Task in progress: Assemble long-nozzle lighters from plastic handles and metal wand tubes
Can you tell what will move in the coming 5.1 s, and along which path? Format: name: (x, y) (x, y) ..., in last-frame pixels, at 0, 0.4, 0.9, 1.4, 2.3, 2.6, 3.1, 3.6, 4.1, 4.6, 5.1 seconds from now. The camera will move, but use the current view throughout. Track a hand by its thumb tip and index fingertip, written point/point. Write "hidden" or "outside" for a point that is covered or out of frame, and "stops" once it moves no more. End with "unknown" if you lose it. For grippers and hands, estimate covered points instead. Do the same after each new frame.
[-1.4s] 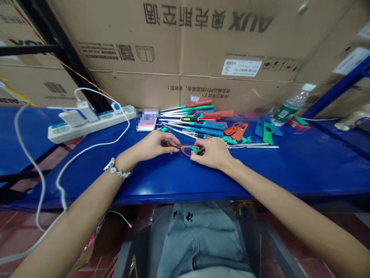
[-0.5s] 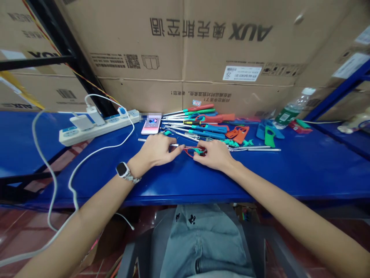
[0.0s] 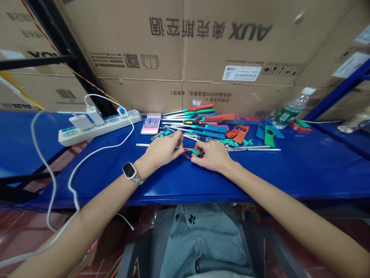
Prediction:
metal wand tube: (160, 147) (164, 148) (169, 147) (161, 147) (161, 149) (160, 148) (159, 149) (160, 150) (160, 151) (171, 150) (169, 150)
left hand: (181, 145)/(181, 142) (187, 148)/(183, 145) (176, 148)/(185, 143) (181, 153)/(183, 152) (182, 151)/(188, 147) (183, 152)/(187, 149) (183, 152)/(183, 150) (185, 154)/(187, 150) (184, 153)/(185, 152) (180, 152)/(182, 147) (181, 151)/(187, 151)

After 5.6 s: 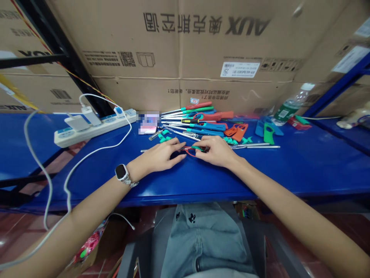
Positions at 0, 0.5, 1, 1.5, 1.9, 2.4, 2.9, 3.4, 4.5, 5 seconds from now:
left hand: (184, 153)/(187, 144) (179, 153)/(185, 139) (178, 150)/(182, 136) (182, 148)/(181, 137) (182, 145)/(182, 135) (181, 147)/(190, 133) (186, 155)/(186, 152) (185, 148)/(188, 148) (186, 148)/(184, 152) (185, 149)/(187, 148)

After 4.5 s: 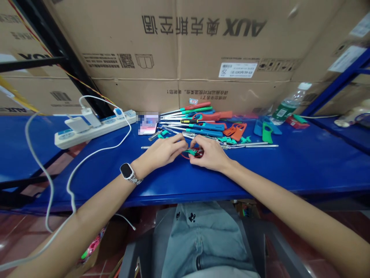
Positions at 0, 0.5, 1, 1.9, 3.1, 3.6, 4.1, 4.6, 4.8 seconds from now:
right hand: (192, 155)/(192, 150) (193, 154)/(195, 153) (194, 154)/(195, 152) (186, 150)/(187, 154) (185, 151)/(185, 155) (185, 151)/(185, 153) (192, 151)/(184, 150) (195, 151)/(194, 152) (189, 149)/(192, 152)

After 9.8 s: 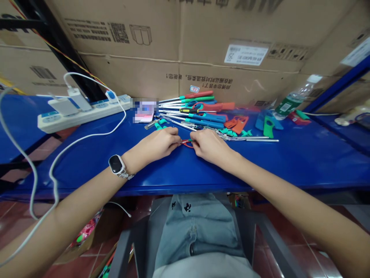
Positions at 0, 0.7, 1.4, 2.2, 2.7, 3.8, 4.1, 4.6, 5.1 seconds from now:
red lighter handle with green trigger: (191, 142) (191, 141) (192, 142) (190, 142) (191, 143) (199, 143) (200, 143) (200, 140) (199, 139)
left hand: (180, 143)/(178, 147) (183, 139)/(183, 143) (186, 140)/(183, 142) (187, 139)/(184, 142) (186, 139)/(184, 143) (188, 141)/(186, 144) (186, 143)/(184, 148) (182, 139)/(188, 137) (182, 139)/(191, 134)
right hand: (196, 141)/(194, 146) (195, 141)/(192, 144) (196, 142)/(194, 145) (196, 141)/(193, 144) (193, 140)/(193, 148) (196, 145)/(195, 144) (196, 146)/(199, 145) (196, 142)/(198, 140) (208, 132)/(207, 132)

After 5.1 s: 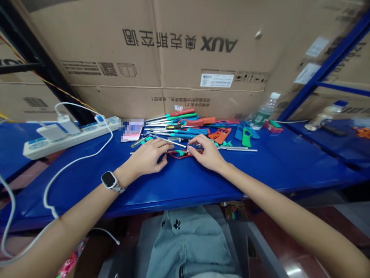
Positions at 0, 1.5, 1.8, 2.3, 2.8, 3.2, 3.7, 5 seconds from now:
orange handle shell half: (215, 134) (217, 121) (206, 125) (178, 125) (183, 140) (190, 149) (187, 143) (182, 147)
left hand: (166, 155)/(175, 150) (209, 123)/(205, 126) (202, 131)/(198, 141) (188, 142)/(182, 154) (178, 122)/(174, 141) (182, 128)/(173, 142) (178, 136)/(173, 145) (166, 134)/(165, 131)
right hand: (189, 147)/(189, 147) (219, 131)/(220, 131) (204, 132)/(195, 131) (183, 129)/(174, 129) (188, 140)/(181, 138) (189, 136)/(190, 153) (190, 143)/(189, 147) (182, 157)/(186, 152)

